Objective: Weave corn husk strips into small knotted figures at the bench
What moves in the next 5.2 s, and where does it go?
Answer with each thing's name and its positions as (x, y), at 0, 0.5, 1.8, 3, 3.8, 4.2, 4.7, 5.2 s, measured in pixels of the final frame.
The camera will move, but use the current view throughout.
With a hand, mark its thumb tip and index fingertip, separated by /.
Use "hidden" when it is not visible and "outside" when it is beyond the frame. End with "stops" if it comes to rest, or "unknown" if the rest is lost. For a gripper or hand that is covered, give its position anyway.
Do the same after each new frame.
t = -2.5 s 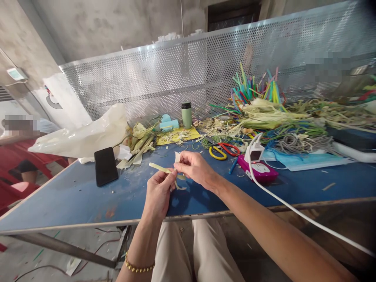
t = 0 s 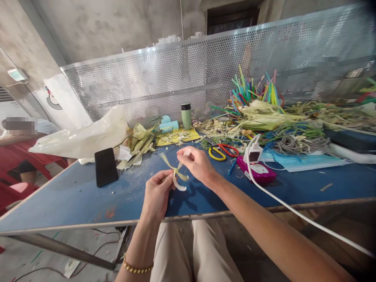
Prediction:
knotted corn husk strips: (176, 171) (169, 168) (168, 168) (168, 169) (168, 170) (167, 170) (164, 173) (164, 173)
left hand: (177, 174)/(176, 173) (172, 171)/(172, 170) (170, 170)/(171, 175) (173, 172)/(174, 176) (171, 171)/(171, 182) (169, 170)/(171, 181) (167, 172)/(166, 179) (167, 172)/(165, 180)
right hand: (178, 156)/(179, 158) (173, 169)/(173, 169) (170, 168)/(171, 166) (172, 168)/(172, 172) (174, 171)/(169, 171) (170, 173)/(170, 175) (169, 178)/(174, 184) (169, 181)/(174, 187)

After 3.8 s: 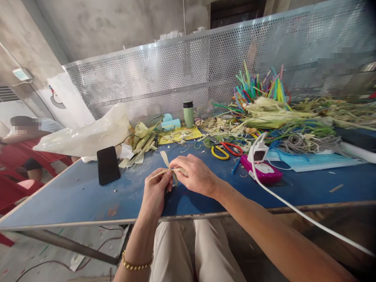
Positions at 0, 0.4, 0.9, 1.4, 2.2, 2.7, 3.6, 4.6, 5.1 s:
knotted corn husk strips: (170, 169) (169, 170) (166, 172) (166, 172) (166, 173) (166, 173) (170, 172) (173, 175) (176, 178)
left hand: (173, 170)/(173, 181) (171, 169)/(173, 180) (169, 171)/(168, 178) (168, 171)/(167, 180) (170, 171)/(170, 178) (167, 170)/(170, 169) (174, 172)/(173, 173) (176, 173)/(176, 173) (185, 180)/(182, 183)
right hand: (176, 170)/(171, 170) (172, 172)/(172, 175) (171, 178)/(176, 183) (171, 180)/(176, 187) (171, 182)/(172, 186) (178, 158)/(176, 168) (174, 172)/(177, 178) (176, 168)/(178, 171) (173, 169)/(173, 167)

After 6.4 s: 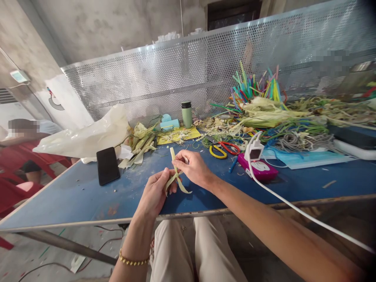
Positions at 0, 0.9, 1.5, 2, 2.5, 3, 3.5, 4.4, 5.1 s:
knotted corn husk strips: (176, 174) (177, 173) (176, 171) (171, 170) (168, 168) (167, 168) (170, 171) (171, 161) (177, 159)
left hand: (172, 168)/(181, 177) (176, 174)/(180, 179) (180, 175)/(180, 179) (172, 167)/(171, 174) (171, 170)/(171, 169) (169, 167)/(168, 171) (173, 170)/(170, 171) (173, 160)/(169, 161) (180, 162)/(177, 163)
right hand: (174, 161)/(176, 165) (173, 161)/(175, 165) (173, 165)/(174, 166) (172, 168)/(172, 171) (172, 169)/(171, 173) (179, 168)/(166, 171) (180, 162)/(169, 171) (175, 162)/(173, 165) (180, 157)/(182, 160)

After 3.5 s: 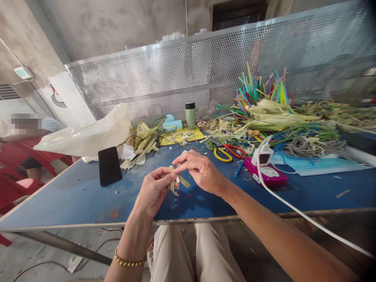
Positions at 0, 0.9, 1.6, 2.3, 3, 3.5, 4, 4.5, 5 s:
knotted corn husk strips: (175, 174) (176, 163) (182, 162) (176, 162) (178, 165) (178, 166) (179, 165) (179, 166) (179, 170)
left hand: (178, 174)/(174, 175) (178, 162)/(173, 163) (186, 166)/(182, 166) (177, 164)/(174, 164) (183, 168)/(179, 168) (183, 168)/(182, 170) (186, 168)/(185, 169) (183, 170)/(180, 173) (180, 174)/(178, 175)
right hand: (185, 165)/(174, 174) (180, 165)/(178, 168) (185, 160)/(187, 162) (181, 164)/(181, 157) (182, 164)/(182, 167) (181, 164)/(186, 167) (182, 165)/(187, 167) (184, 156)/(184, 151) (184, 162)/(184, 165)

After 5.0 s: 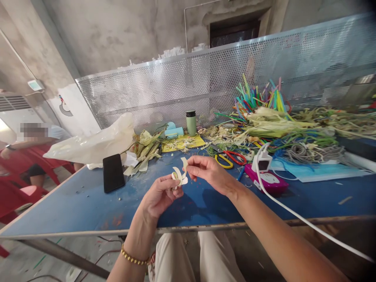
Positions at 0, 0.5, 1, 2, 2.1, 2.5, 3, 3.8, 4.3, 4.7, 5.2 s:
knotted corn husk strips: (180, 177) (180, 178) (181, 178) (187, 186) (191, 192) (192, 191) (193, 188) (185, 187) (184, 187) (183, 186) (172, 173)
left hand: (181, 181)/(179, 182) (186, 183)/(183, 183) (188, 182)/(184, 183) (191, 194)/(189, 191) (192, 195)/(188, 192) (200, 195)/(194, 190) (196, 184)/(193, 190) (188, 182)/(184, 189) (186, 182)/(182, 191) (185, 183)/(183, 191) (173, 171)/(171, 175)
right hand: (185, 168)/(185, 172) (181, 174)/(182, 178) (185, 173)/(188, 179) (188, 185)/(185, 186) (186, 183)/(185, 185) (182, 179)/(184, 181) (183, 170)/(184, 178) (183, 176)/(182, 177) (183, 177)/(185, 178) (185, 176)/(182, 176) (182, 169)/(187, 178)

